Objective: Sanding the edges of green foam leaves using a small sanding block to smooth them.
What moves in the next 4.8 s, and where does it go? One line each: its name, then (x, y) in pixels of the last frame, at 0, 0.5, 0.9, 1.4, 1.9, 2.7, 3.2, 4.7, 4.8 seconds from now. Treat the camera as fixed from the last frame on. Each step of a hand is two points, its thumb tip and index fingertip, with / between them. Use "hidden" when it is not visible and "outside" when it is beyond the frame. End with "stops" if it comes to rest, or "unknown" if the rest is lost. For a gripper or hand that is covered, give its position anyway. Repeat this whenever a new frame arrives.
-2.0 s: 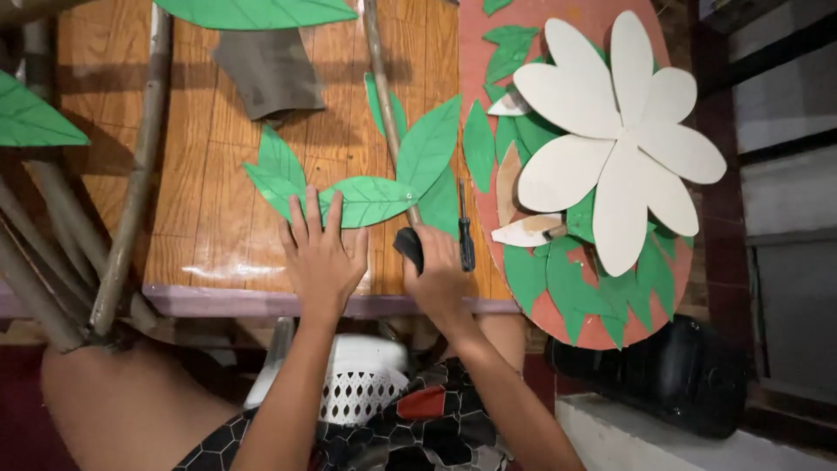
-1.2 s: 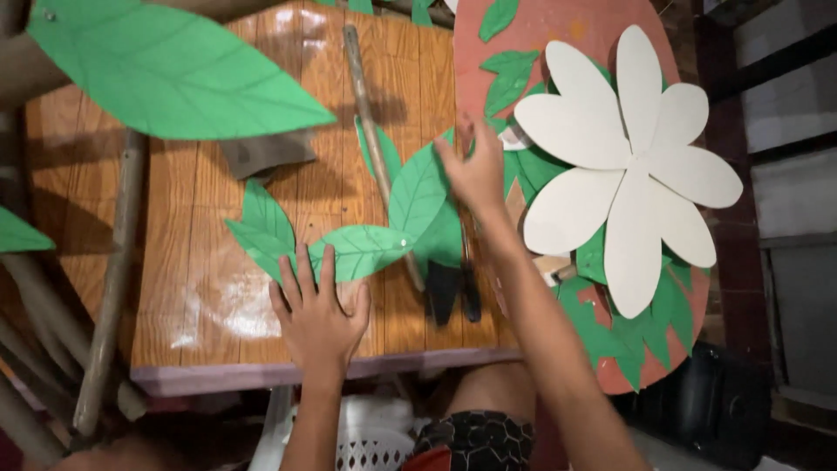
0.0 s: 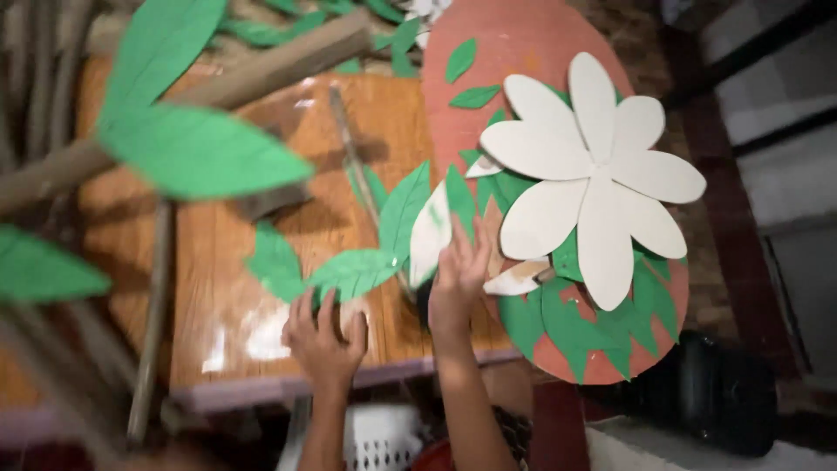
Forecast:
small black sandpaper piece: (424, 301) (424, 301) (424, 301) (424, 301) (431, 297) (417, 311) (378, 348) (385, 358) (394, 348)
green foam leaf with white back: (430, 235) (377, 351) (394, 380) (396, 386) (357, 379) (346, 367) (352, 362) (370, 369) (375, 370)
left hand: (355, 313)/(332, 292) (379, 348)/(379, 333) (398, 383)/(403, 367) (399, 387)/(401, 358) (363, 377)/(355, 346) (340, 377)/(339, 349) (381, 364)/(360, 345) (365, 365)/(371, 357) (369, 365)/(374, 357)
right hand: (445, 247)/(475, 220) (402, 364)/(419, 324) (378, 378)/(402, 326) (402, 348)/(401, 343) (431, 319)/(449, 292) (418, 337)/(419, 301) (396, 364)/(384, 330) (391, 367)/(383, 373) (398, 359)/(392, 362)

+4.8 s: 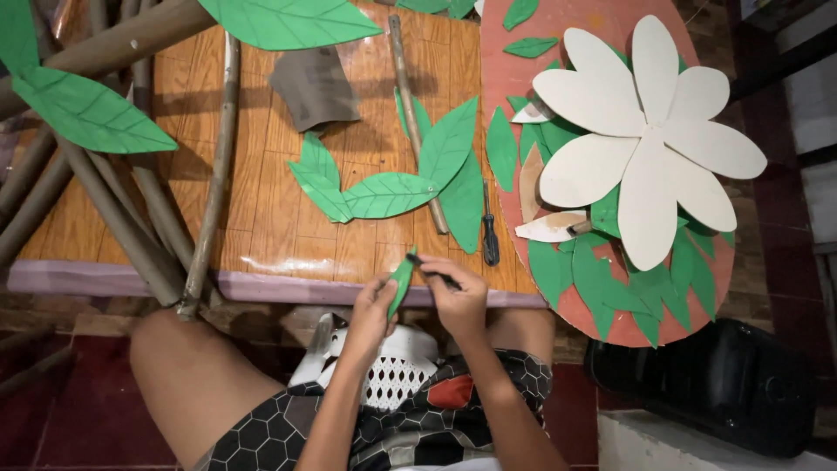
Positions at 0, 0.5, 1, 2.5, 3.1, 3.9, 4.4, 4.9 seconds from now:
small black sandpaper piece: (421, 266) (441, 257) (422, 264) (395, 296) (393, 303) (391, 313) (388, 320) (377, 329)
green foam leaf with white back: (400, 283) (411, 288) (403, 288) (373, 276) (365, 272) (361, 277) (364, 282) (378, 296)
left hand: (394, 281)/(400, 279) (405, 288)/(414, 287) (398, 284)/(408, 286) (367, 271)/(372, 276) (358, 270)/(370, 275) (353, 271)/(360, 265) (345, 264)/(373, 272) (370, 274)/(398, 285)
right hand: (424, 273)/(418, 272) (444, 266)/(438, 265) (433, 277)/(425, 271) (407, 293)/(393, 302) (390, 316)/(382, 330) (412, 319)/(398, 318) (407, 328)/(391, 326) (399, 328)/(384, 337)

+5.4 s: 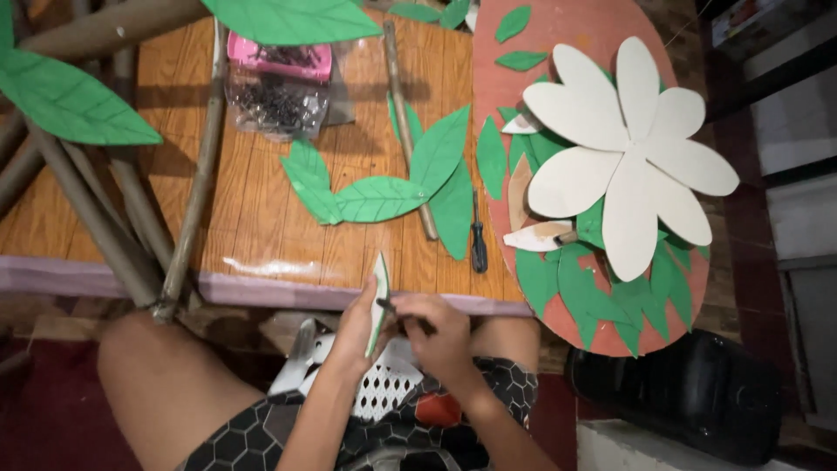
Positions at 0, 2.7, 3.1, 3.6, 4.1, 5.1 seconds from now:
small black sandpaper piece: (387, 305) (420, 311) (416, 309) (420, 282) (491, 161) (497, 161)
small stack of green foam leaves: (310, 182) (310, 182) (305, 173) (294, 177) (274, 175) (261, 174)
right hand: (401, 311)/(393, 314) (415, 321)/(426, 283) (409, 321)/(422, 281) (415, 296)/(424, 249) (454, 184)/(518, 138) (512, 234)/(543, 221)

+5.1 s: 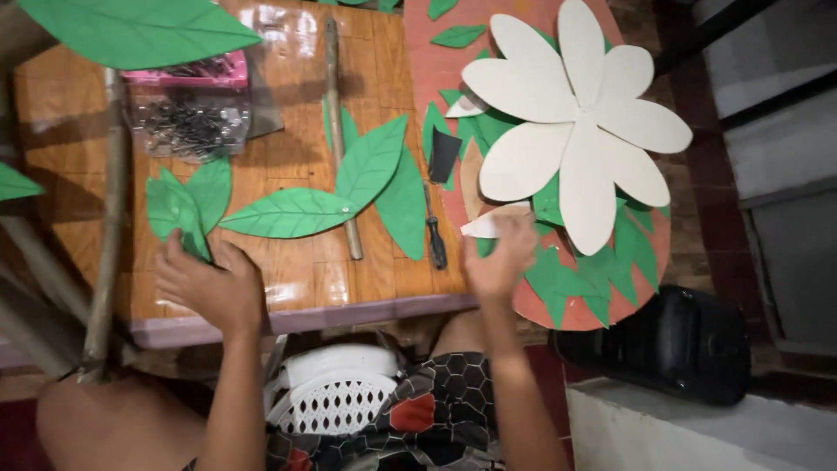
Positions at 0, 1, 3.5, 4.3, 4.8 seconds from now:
large white foam flower: (582, 118) (597, 104) hidden hidden hidden
right hand: (468, 232)/(497, 214) (588, 180)/(645, 153) outside outside/(481, 13) unknown

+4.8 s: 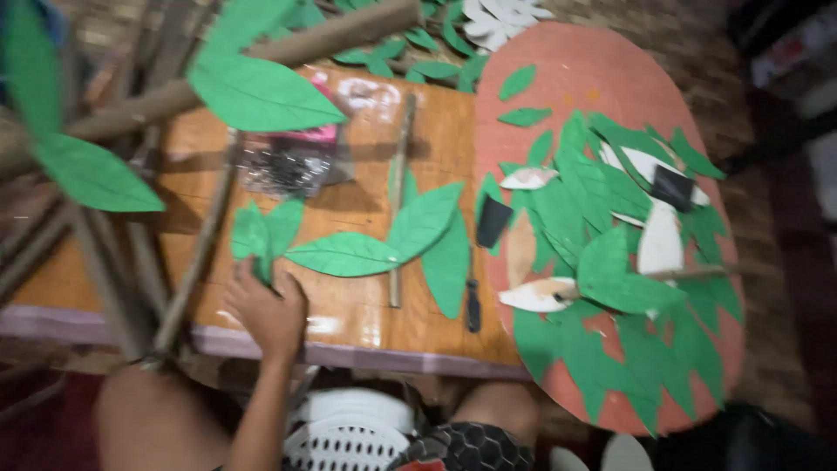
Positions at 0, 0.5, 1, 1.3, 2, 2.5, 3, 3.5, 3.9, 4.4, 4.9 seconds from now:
wooden stick with two green leaves: (628, 281) (628, 281) (642, 290) (647, 288) (667, 299) (633, 297) (390, 298) (407, 310) (378, 308) (375, 318) (374, 320)
left hand: (283, 276)/(248, 257) (285, 284)/(255, 265) (288, 279)/(258, 264) (290, 282)/(261, 263) (293, 285)/(260, 263) (389, 326)/(372, 312) (390, 334)/(386, 299) (374, 324)/(374, 298) (356, 331)/(362, 307) (351, 338)/(347, 312) (352, 339)/(353, 315)

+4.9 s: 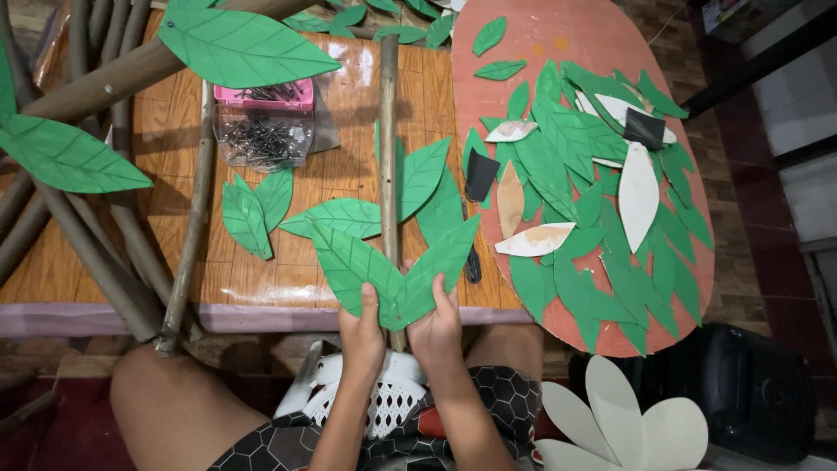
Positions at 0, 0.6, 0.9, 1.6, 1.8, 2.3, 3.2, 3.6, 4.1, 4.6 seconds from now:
wooden stick with two green leaves: (391, 253) (396, 253) (395, 255) (425, 244) (445, 254) (455, 258) (450, 260) (441, 257) (479, 250) (545, 231)
left hand: (365, 284)/(361, 266) (367, 283)/(367, 268) (379, 287)/(370, 268) (416, 315)/(408, 292) (413, 311)/(421, 304) (407, 305)/(420, 324) (405, 301)/(418, 322) (400, 300)/(417, 313) (433, 279)/(445, 290) (478, 251)/(472, 240)
right hand: (438, 273)/(435, 256) (440, 272)/(437, 257) (439, 275)/(436, 259) (520, 238)/(539, 230) (505, 196)/(513, 178) (491, 201)/(497, 181) (466, 242)/(466, 241) (461, 242)/(461, 235) (523, 212)/(530, 190) (651, 199)/(649, 173)

